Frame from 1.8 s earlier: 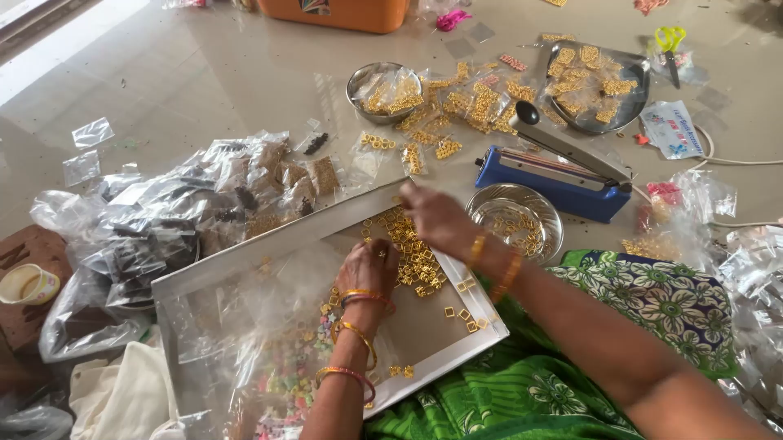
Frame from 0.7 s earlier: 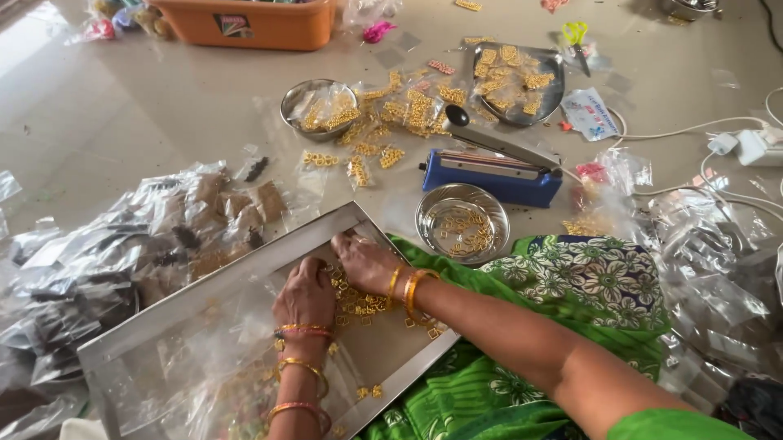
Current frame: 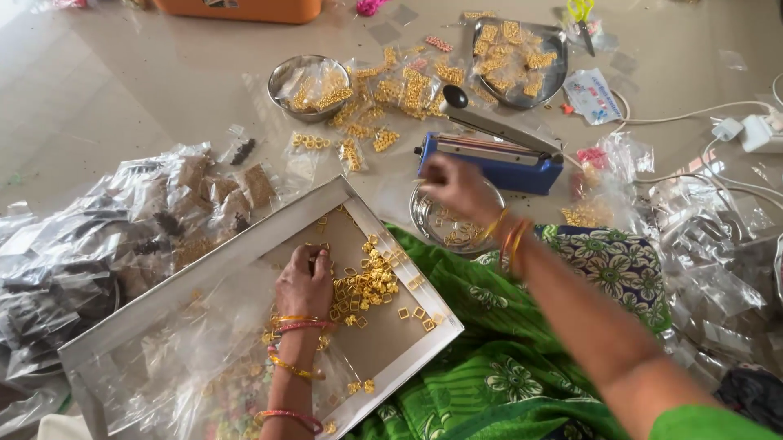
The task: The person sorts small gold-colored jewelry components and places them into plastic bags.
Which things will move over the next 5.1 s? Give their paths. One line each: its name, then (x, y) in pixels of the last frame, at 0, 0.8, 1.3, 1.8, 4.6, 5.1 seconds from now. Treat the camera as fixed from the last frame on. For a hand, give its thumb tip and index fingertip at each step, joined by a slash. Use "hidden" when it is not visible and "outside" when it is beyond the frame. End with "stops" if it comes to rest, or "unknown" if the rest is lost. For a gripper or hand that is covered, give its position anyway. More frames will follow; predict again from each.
shallow white cardboard box lid: (263, 340) (263, 340) (263, 340) (263, 340) hidden (396, 276)
steel bowl with gold oval links: (458, 215) (458, 215) (458, 215) (458, 215) (475, 199) (654, 226)
clear bag of pastel beads: (232, 391) (232, 391) (232, 391) (232, 391) hidden (377, 326)
pile of gold square jewelry pieces: (365, 285) (365, 285) (365, 285) (365, 285) hidden (508, 292)
left hand: (322, 250)/(317, 252) (323, 253)/(317, 254) (323, 251)/(318, 253) (363, 220)/(405, 225) unknown
right hand: (419, 191)/(422, 180) (456, 207)/(449, 201) (435, 230)/(433, 219) (451, 214)/(447, 207) (514, 220)/(521, 220) (736, 245)/(735, 246)

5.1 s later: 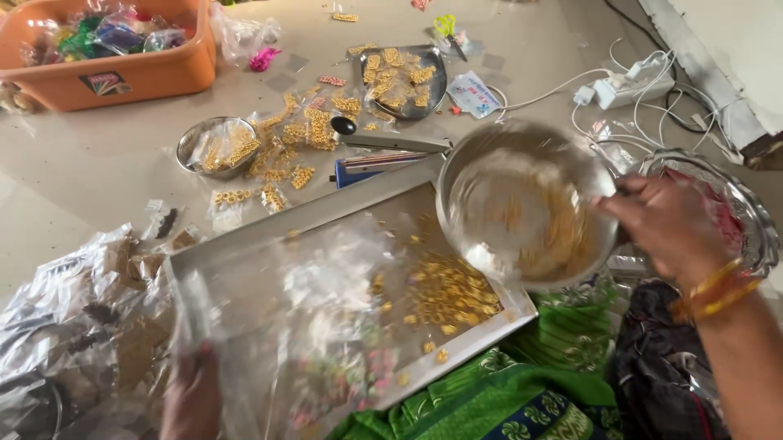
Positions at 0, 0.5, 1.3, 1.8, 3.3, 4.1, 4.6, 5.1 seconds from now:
shallow white cardboard box lid: (346, 306) (371, 244) (402, 199) (414, 196) (415, 235) (430, 216) (436, 216) (419, 231)
steel bowl with gold oval links: (527, 205) (450, 200) (392, 188) (364, 190) (400, 198) (407, 187) (407, 187) (414, 188)
clear bag of pastel beads: (340, 361) (348, 286) (372, 251) (378, 240) (392, 262) (391, 252) (398, 246) (389, 243)
pile of gold square jewelry pieces: (448, 291) (477, 269) (494, 207) (476, 193) (492, 223) (488, 191) (482, 204) (481, 206)
left hand: (204, 355)/(201, 352) (228, 242)/(221, 228) (330, 206)/(316, 190) (318, 244)/(300, 228) (301, 238)/(290, 222) (326, 203)/(303, 210) (323, 235)/(309, 236) (301, 263)/(293, 247)
right hand: (596, 202)/(601, 201) (509, 196)/(508, 195) (441, 192)/(441, 195) (389, 202)/(391, 201) (445, 203)/(451, 180) (442, 227)/(437, 223) (470, 187)/(484, 159) (535, 207)/(536, 182)

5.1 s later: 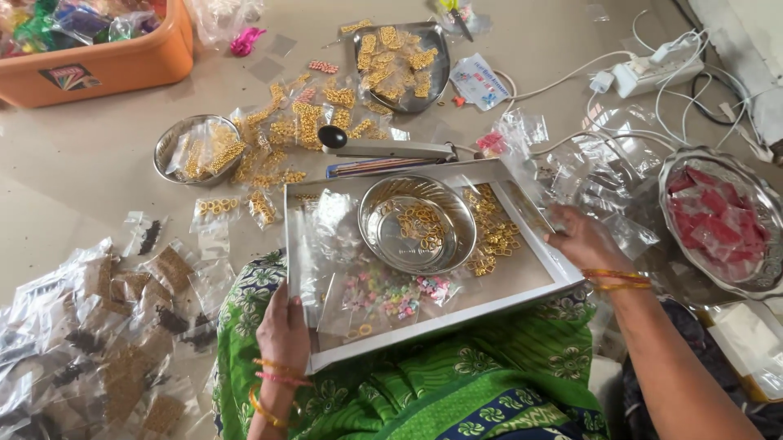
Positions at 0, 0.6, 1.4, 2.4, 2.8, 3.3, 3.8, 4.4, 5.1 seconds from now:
shallow white cardboard box lid: (422, 259) (396, 304) (386, 295) stops
steel bowl with gold oval links: (416, 224) (395, 261) (395, 280) (357, 317) (346, 310) (354, 303) stops
clear bag of pastel beads: (389, 291) (370, 346) (341, 381) stops
pile of gold square jewelry pieces: (489, 230) (476, 254) (460, 299) stops
left hand: (295, 302)/(286, 283) (260, 368)/(243, 344) (290, 349)/(250, 320) (300, 328)/(292, 322) (284, 327)/(273, 310) (290, 319)/(291, 310) (291, 323)/(292, 313) (296, 320)/(298, 313) (297, 318)/(299, 313)
right hand: (550, 237)/(551, 207) (532, 268)/(532, 236) (431, 277)/(429, 267) (454, 233)/(451, 228) (466, 297)/(462, 292) (455, 221)/(441, 213) (466, 227)/(464, 226) (433, 230)/(432, 228) (451, 243)/(453, 229)

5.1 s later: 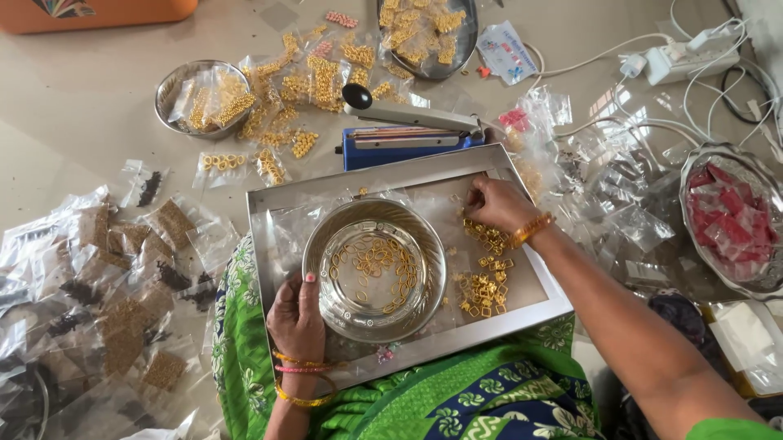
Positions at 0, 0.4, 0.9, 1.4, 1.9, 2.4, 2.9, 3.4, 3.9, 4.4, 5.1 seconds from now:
steel bowl with gold oval links: (374, 270) (370, 271) (373, 270) (373, 270) (376, 268) (372, 274) (369, 267) (364, 262) (317, 231) (332, 240) (336, 244)
clear bag of pastel beads: (387, 351) (387, 351) (387, 351) (387, 351) (387, 351) (387, 351) (387, 351) (387, 351) (396, 303) (381, 323) (381, 323)
left hand: (309, 278)/(311, 273) (306, 279)/(307, 273) (308, 278)/(310, 277) (308, 278)/(310, 278) (308, 277)/(309, 274) (304, 281)/(307, 279) (303, 282)/(303, 281) (297, 282)/(301, 282) (258, 286)/(268, 293) (269, 280)/(283, 293) (281, 279)/(289, 283)
right hand: (469, 215)/(473, 202) (482, 205)/(480, 199) (474, 220)/(479, 213) (445, 200)/(474, 171) (493, 176)/(511, 162) (531, 163)/(532, 149) (531, 161)/(532, 145) (471, 187)/(475, 170) (408, 242)/(418, 214) (442, 193)/(438, 187) (452, 207)/(452, 201)

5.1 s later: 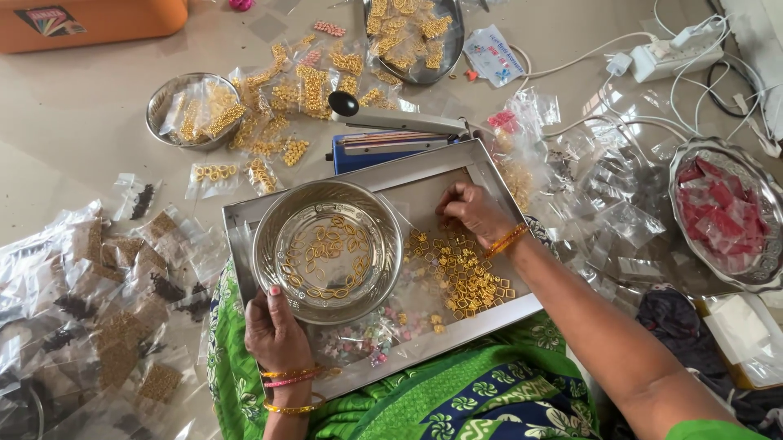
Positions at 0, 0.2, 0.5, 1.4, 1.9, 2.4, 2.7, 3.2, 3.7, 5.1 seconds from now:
right hand: (443, 210)/(443, 204) (436, 216)/(437, 207) (448, 215)/(446, 209) (453, 231)/(459, 225) (426, 223)/(419, 220) (470, 270)/(460, 257) (480, 260)/(477, 252) (463, 232)/(460, 223) (486, 279)/(484, 272) (462, 268)/(453, 248)

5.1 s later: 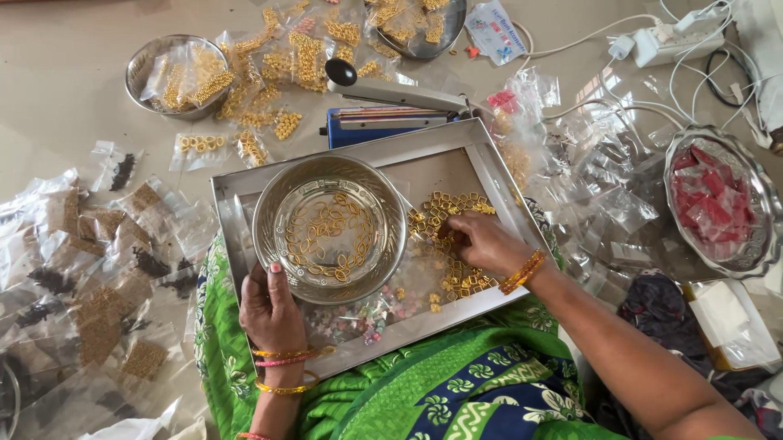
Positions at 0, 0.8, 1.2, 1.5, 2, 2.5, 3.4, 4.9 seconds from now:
steel bowl with gold oval links: (329, 230) (330, 229) (330, 229) (330, 230) (297, 211) (301, 182) (233, 182) (329, 228)
clear bag of pastel beads: (367, 312) (367, 312) (367, 312) (367, 312) (367, 312) (367, 312) (387, 313) (393, 296)
left hand: (275, 268)/(279, 265) (277, 267)/(279, 264) (275, 268)/(279, 266) (273, 268)/(276, 267) (247, 277)/(256, 284) (234, 251)/(243, 264) (165, 272)/(185, 285) (270, 262)/(274, 262)
right hand: (460, 249)/(451, 229) (420, 225)/(408, 211) (448, 250)/(436, 243) (455, 241)/(459, 209) (451, 228)/(454, 224) (407, 191)/(407, 187) (318, 269)/(318, 241) (483, 230)/(483, 222)

